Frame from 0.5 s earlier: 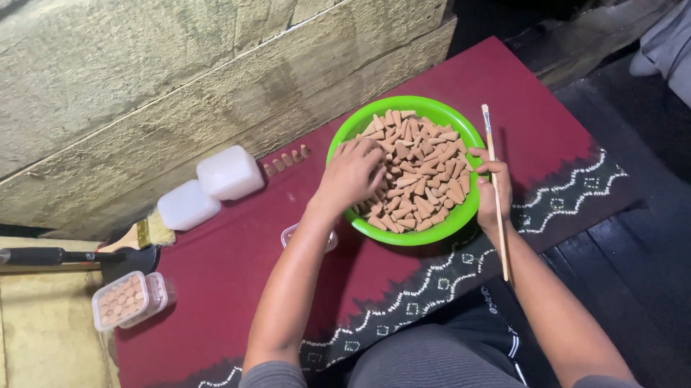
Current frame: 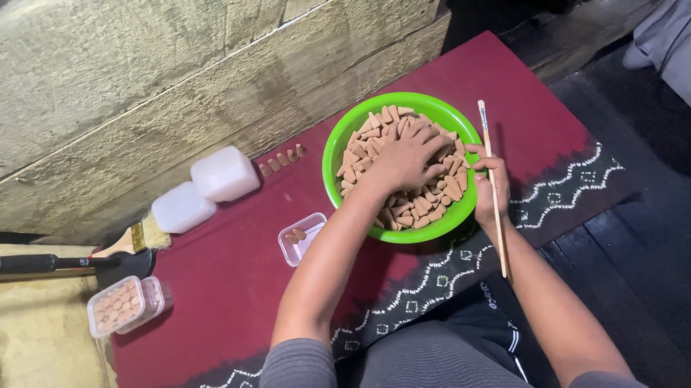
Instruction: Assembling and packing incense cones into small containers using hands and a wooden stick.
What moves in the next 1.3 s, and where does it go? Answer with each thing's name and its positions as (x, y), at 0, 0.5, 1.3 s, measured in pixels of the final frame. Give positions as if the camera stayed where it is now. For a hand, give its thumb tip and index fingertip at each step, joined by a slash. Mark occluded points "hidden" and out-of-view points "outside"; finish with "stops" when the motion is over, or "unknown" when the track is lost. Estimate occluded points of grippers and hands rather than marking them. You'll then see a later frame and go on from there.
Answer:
left hand: (445, 167)/(451, 144) (393, 198)/(393, 187) (434, 181)/(421, 149)

